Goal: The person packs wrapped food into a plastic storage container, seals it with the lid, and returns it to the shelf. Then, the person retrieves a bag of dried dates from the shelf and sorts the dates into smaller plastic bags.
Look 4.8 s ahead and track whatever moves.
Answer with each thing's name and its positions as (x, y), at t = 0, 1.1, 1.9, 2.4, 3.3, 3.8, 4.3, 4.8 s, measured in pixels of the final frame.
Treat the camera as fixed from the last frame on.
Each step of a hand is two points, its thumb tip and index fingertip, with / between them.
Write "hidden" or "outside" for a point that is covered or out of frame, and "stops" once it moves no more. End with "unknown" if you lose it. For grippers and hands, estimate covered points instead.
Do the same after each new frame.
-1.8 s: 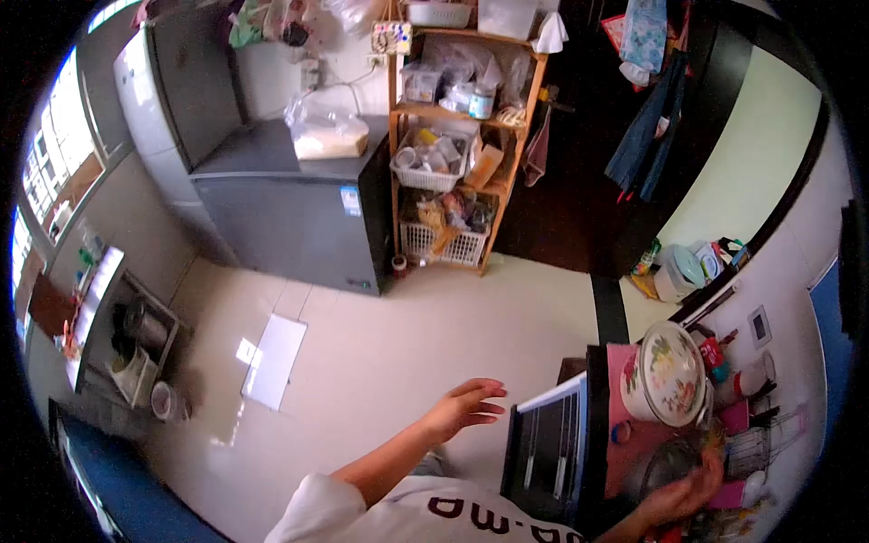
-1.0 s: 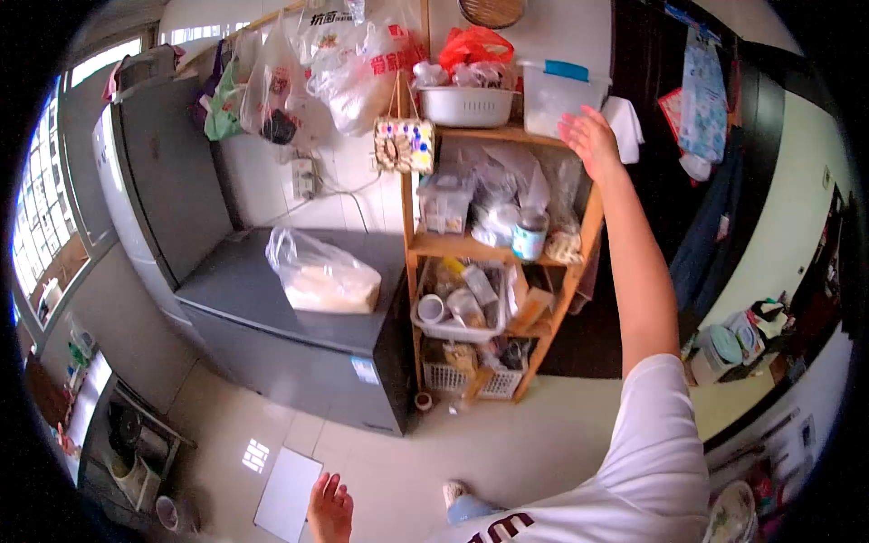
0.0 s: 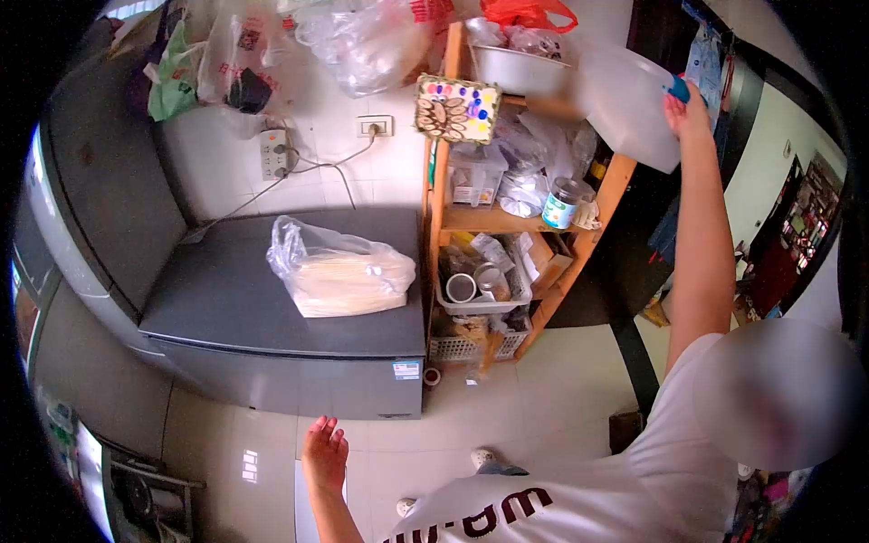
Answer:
clear plastic storage box with blue latches: (631, 109) (220, 365) (212, 278) stops
clear lid with blue handle: (649, 71) (201, 357) (206, 266) (188, 250) (176, 280) stops
small clear bag of noodles: hidden hidden hidden hidden (198, 277) (184, 262) (188, 266) (194, 271)
left hand: (317, 425)/(324, 419) (155, 390)/(168, 392) (157, 276)/(162, 282) (147, 270)/(145, 263) (160, 301)/(155, 304) (166, 262)/(154, 223) (159, 284)/(158, 255) (175, 285)/(181, 244)
right hand: (684, 76)/(681, 86) (234, 307)/(243, 305) (248, 233)/(255, 242) (219, 217)/(227, 217) (197, 250)/(194, 242) (183, 247)/(178, 235) (209, 242)/(208, 231) (210, 267)/(203, 258)

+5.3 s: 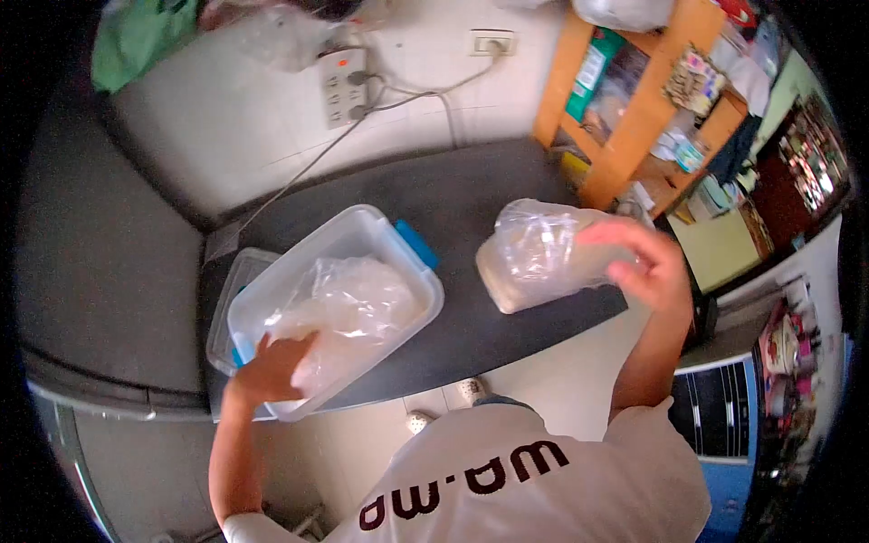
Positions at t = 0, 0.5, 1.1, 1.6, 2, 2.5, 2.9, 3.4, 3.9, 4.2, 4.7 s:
large clear bag of noodles: (546, 254) (546, 254) (570, 243) (488, 175) (269, 285) (313, 312) (327, 321) (327, 313) (332, 318) (326, 320) (323, 321)
left hand: (301, 397)/(314, 336) (361, 379)/(362, 261) (520, 245)/(526, 220) (298, 72)/(310, 56) (138, 244)/(145, 229) (230, 307)/(226, 292) (270, 339)/(259, 300) (330, 320)/(315, 305) (323, 334)/(304, 288) (318, 311)/(304, 301) (206, 339)/(195, 330)
right hand: (605, 272)/(595, 224) (641, 275)/(655, 220) (621, 219)/(618, 208) (649, 62)/(654, 38) (356, 157)/(338, 127) (364, 236)/(354, 228) (377, 265)/(344, 237) (362, 309)/(315, 276) (335, 292)/(316, 272) (331, 289)/(300, 264) (339, 302)/(321, 287)

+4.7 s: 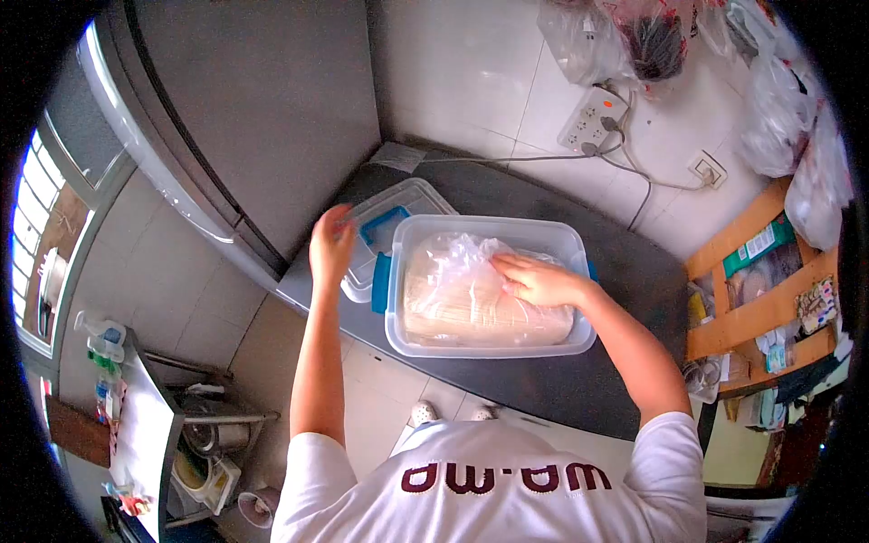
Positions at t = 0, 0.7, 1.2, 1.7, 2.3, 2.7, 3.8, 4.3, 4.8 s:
clear plastic storage box with blue latches: (489, 288) (489, 288) (489, 288) (489, 288) (491, 292) (495, 294) (627, 458) (742, 507) hidden
clear lid with blue handle: (383, 228) (335, 278) (360, 202) (502, 280) (497, 284) (501, 285) (651, 460) (749, 510) hidden
large clear bag of noodles: (482, 292) (478, 296) (514, 297) hidden hidden hidden hidden hidden hidden
left hand: (354, 224)/(347, 208) (305, 324)/(309, 325) (277, 315)/(279, 301) (403, 302)/(378, 269) (398, 294)/(384, 277) (416, 281)/(382, 263) (619, 432)/(616, 385) (788, 474)/(798, 439) unknown
right hand: (506, 288)/(494, 264) (525, 282)/(504, 243) (624, 244)/(627, 200) (592, 306)/(597, 274) (592, 308)/(585, 281) (589, 300)/(596, 270) (684, 494)/(673, 475) unknown

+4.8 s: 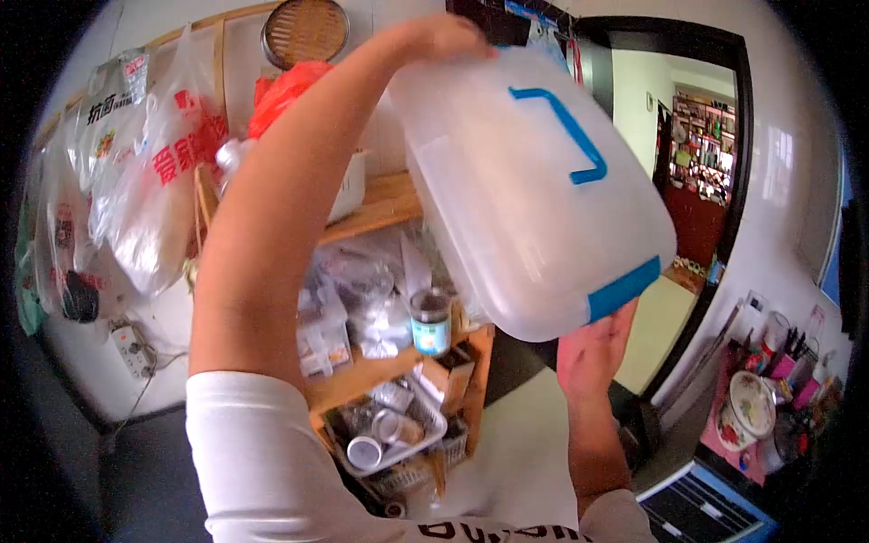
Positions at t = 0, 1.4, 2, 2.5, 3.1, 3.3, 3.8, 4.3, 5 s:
clear plastic storage box with blue latches: (516, 204) (434, 147) (418, 158) stops
clear lid with blue handle: (543, 176) (419, 95) hidden hidden (450, 97) stops
clear jar with teal label: (430, 323) (430, 323) (430, 323) (429, 320) (331, 373) (320, 381) (319, 386) (328, 357) (292, 284)
left hand: (500, 59)/(482, 46) (432, 297)/(412, 283) (422, 443)/(429, 435) (453, 419)/(455, 416) (355, 389)/(313, 381) (342, 391)/(298, 385) (349, 396)/(302, 392) (362, 366)/(306, 356) (315, 292)/(276, 279)
right hand: (605, 305)/(622, 262) (419, 145)/(418, 127) (460, 224)/(449, 208) (440, 340)/(456, 296) (347, 394)/(350, 346) (355, 390)/(342, 354) (360, 270)/(360, 235) (405, 222)/(406, 211) unknown

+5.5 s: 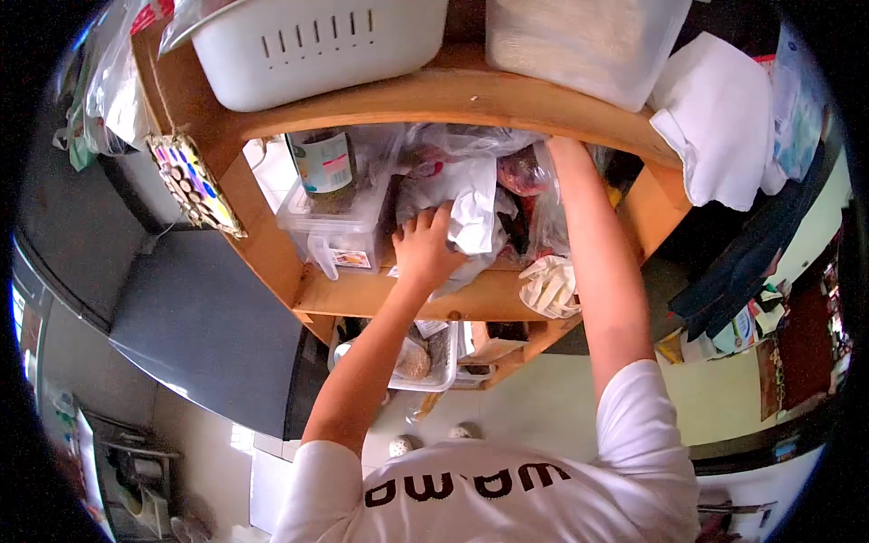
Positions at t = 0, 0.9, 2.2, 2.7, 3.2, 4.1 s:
white bag of dates with black handles: (455, 220) (342, 306) (126, 388) (137, 319) (150, 325) (149, 355)
crumpled translucent plastic bags: hidden (491, 150) (219, 293) hidden hidden hidden
left hand: (465, 259)/(446, 202) (213, 368)/(213, 332) (81, 412)/(82, 397) (112, 343)/(103, 326) (132, 360)/(137, 357) (134, 368)/(131, 344)

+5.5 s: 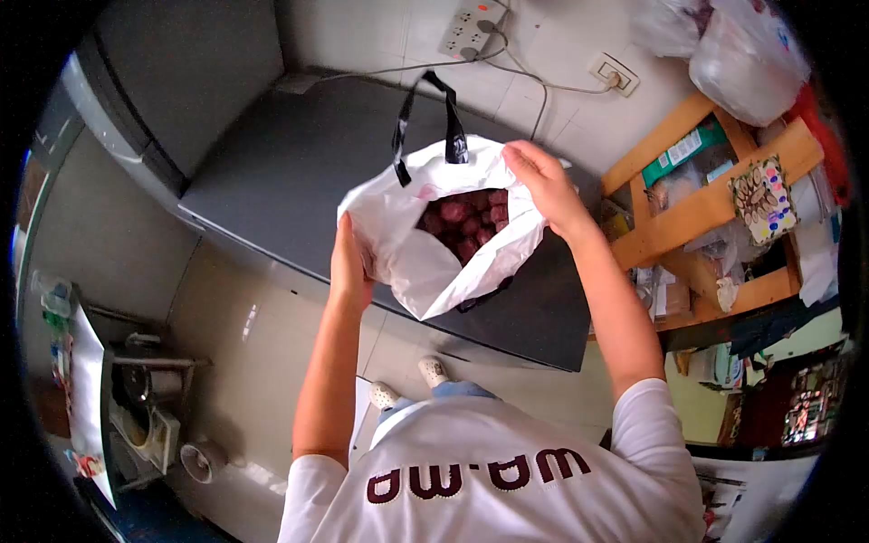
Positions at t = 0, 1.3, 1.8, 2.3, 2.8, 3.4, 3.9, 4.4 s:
white bag of dates with black handles: (448, 224) (470, 239) (443, 249) (444, 262) (454, 218) (448, 240) (436, 245) (416, 250)
left hand: (346, 213)/(373, 206) (413, 274)/(380, 234) (388, 291)/(357, 261) (372, 279)/(363, 263) (362, 212)/(378, 210) (419, 271)/(446, 250) (373, 286)/(394, 279) (360, 304)/(375, 288)
right hand: (509, 154)/(496, 156) (543, 170)/(538, 162) (534, 183)/(536, 171) (497, 316)/(499, 262) (492, 299)/(488, 290) (452, 344)/(448, 330) (461, 243)/(446, 234) (457, 266)/(446, 234)

